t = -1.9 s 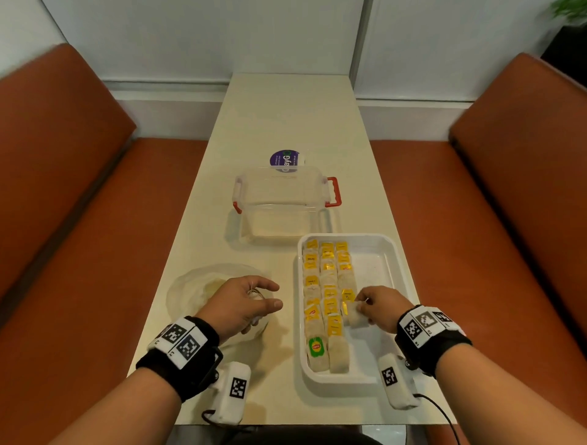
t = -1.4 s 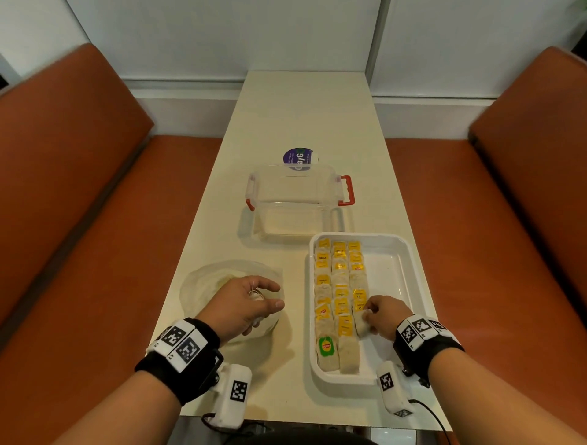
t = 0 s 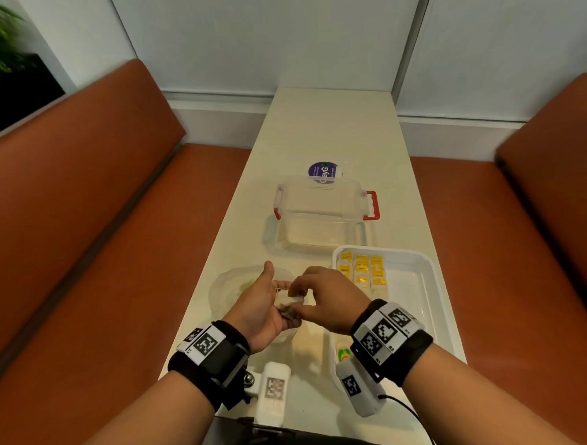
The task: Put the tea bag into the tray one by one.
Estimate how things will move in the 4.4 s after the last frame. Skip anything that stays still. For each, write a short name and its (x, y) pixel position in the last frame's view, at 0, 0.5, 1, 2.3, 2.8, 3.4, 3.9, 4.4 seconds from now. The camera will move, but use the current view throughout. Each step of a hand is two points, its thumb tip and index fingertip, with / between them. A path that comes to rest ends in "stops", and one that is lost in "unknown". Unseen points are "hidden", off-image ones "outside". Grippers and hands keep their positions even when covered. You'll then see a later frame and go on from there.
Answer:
white tea bag: (288, 304) (297, 275) (302, 323) (396, 319) (390, 339) stops
white tea bag with yellow tag: hidden hidden hidden hidden hidden hidden (292, 298) (291, 286)
left hand: (268, 260)/(297, 284) (300, 283)/(295, 287) (303, 306)/(291, 309) (340, 330)/(322, 336) (340, 331)/(327, 336) (333, 296)/(324, 318) (279, 253)/(303, 273) (296, 295)/(299, 300)
right hand: (287, 305)/(287, 293) (306, 271)/(308, 277) (302, 308)/(295, 288) (394, 317)/(391, 317) (396, 343)/(388, 342) (381, 315)/(393, 313) (297, 294)/(300, 289) (293, 274)/(294, 276)

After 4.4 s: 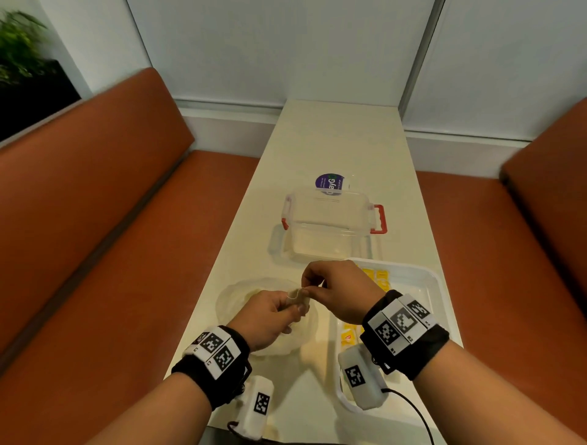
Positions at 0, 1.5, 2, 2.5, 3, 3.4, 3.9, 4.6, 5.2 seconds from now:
white tea bag with yellow tag: (300, 298) (388, 324) (397, 378) (393, 371) stops
left hand: (304, 307)/(306, 312) (355, 334)/(335, 333) (344, 350)/(327, 354) (344, 353)/(328, 355) (346, 330)/(340, 328) (260, 308)/(259, 311) (292, 315)/(283, 318) (287, 321)/(287, 317) (296, 314)/(289, 315)
right hand: (302, 286)/(303, 288) (383, 314)/(382, 312) (400, 370)/(392, 362) (406, 367)/(396, 362) (383, 325)/(396, 323) (296, 312)/(313, 291) (313, 313)/(319, 292) (319, 309)/(321, 288) (317, 310)/(321, 291)

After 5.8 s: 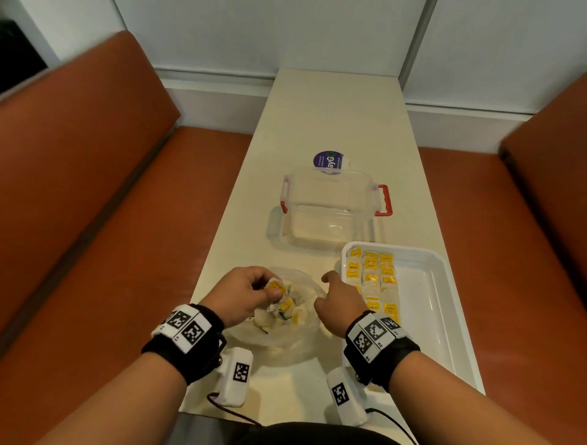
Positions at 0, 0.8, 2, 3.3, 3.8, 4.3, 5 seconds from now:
white tea bag with yellow tag: (274, 288) (276, 260) (239, 267) (271, 275) (278, 256) (291, 270) (385, 306)
small bunch of tea bags: (272, 291) (273, 265) (235, 277) (241, 273) (258, 277) hidden hidden
left hand: (281, 292)/(280, 290) (273, 252)/(277, 249) (242, 242)/(245, 251) (274, 271)/(268, 249) (272, 242)/(269, 266) (285, 267)/(285, 281) (379, 309)/(367, 315)
right hand: (320, 297)/(322, 276) (288, 256)/(288, 252) (279, 263)/(275, 273) (279, 215)/(267, 228) (284, 245)/(283, 245) (286, 250)/(295, 234) (376, 292)/(374, 298)

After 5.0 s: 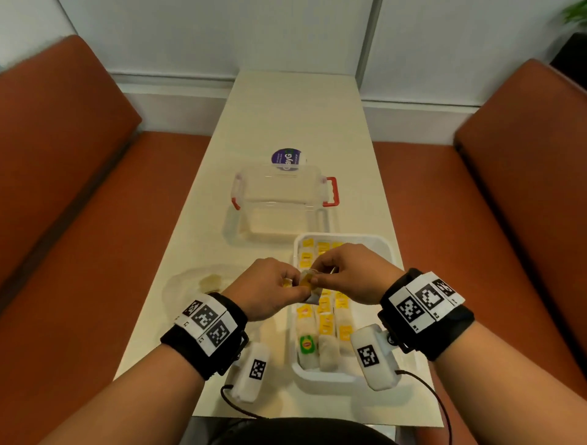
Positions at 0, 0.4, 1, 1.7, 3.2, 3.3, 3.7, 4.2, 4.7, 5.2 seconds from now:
white tea bag with yellow tag: (310, 285) (354, 333) (347, 351) (350, 351) (350, 351) (350, 351) (350, 351) hidden hidden hidden
white tea bag with yellow tag: hidden hidden hidden (289, 302) (314, 273) (316, 274) (345, 309) (349, 357) stops
left hand: (312, 290)/(302, 297) (315, 323)/(305, 317) (309, 324)/(300, 316) (277, 254)/(302, 294) (319, 279)/(324, 281) (323, 278)/(327, 282) (308, 318)/(288, 310) (307, 329)/(287, 318) (307, 328)/(288, 318) (308, 315)/(290, 316)
right hand: (306, 274)/(307, 280) (349, 322)/(349, 323) (352, 342)/(346, 341) (323, 294)/(328, 292) (312, 262)/(309, 265) (314, 264)/(311, 265) (343, 304)/(341, 305) (349, 347)/(345, 346) (353, 349)/(346, 346) (345, 328)/(350, 325)

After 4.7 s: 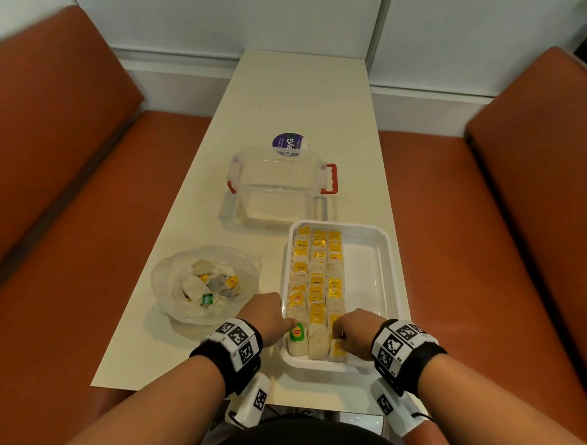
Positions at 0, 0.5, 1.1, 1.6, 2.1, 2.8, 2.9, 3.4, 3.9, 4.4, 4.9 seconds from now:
white tea bag with yellow tag: hidden hidden (260, 271) (248, 279) (254, 281) (281, 237) (289, 237) (355, 251) (353, 241) stops
left hand: (297, 316)/(279, 305) (299, 303)/(281, 303) (249, 260)/(271, 256) (251, 255)/(271, 267) (268, 262)/(280, 271) (286, 242)/(291, 249) (292, 244)/(299, 248) (292, 282)/(277, 282) (291, 285)/(280, 294) (293, 284)/(281, 295) (293, 281)/(281, 285)
right hand: (343, 339)/(336, 336) (336, 318)/(341, 315) (269, 273)/(256, 253) (253, 274)/(248, 269) (264, 259)/(260, 261) (284, 240)/(283, 237) (293, 238)/(290, 236) (363, 247)/(357, 251) (364, 236)/(357, 237) (360, 239)/(353, 243) (360, 243)/(364, 240)

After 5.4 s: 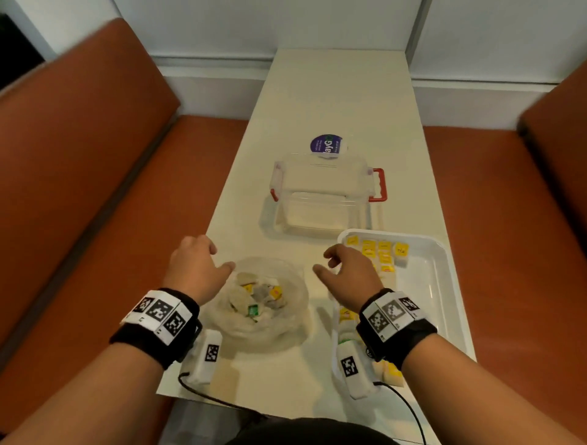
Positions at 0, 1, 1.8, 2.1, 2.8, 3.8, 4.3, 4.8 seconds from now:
tangled bunch of tea bags: hidden hidden hidden (248, 275) (244, 253) (246, 276) (239, 272) (231, 272)
left hand: (236, 260)/(217, 254) (291, 299)/(278, 302) (262, 286)/(262, 281) (250, 269)/(256, 258) (237, 240)/(236, 221) (235, 258)/(226, 247) (233, 262)/(224, 258) (216, 250)/(230, 251)
right hand: (315, 264)/(325, 254) (308, 304)/(323, 269) (300, 304)/(311, 266) (298, 294)/(307, 259) (259, 268)/(261, 246) (254, 278)/(253, 256) (250, 248)/(240, 232) (244, 241)/(232, 228)

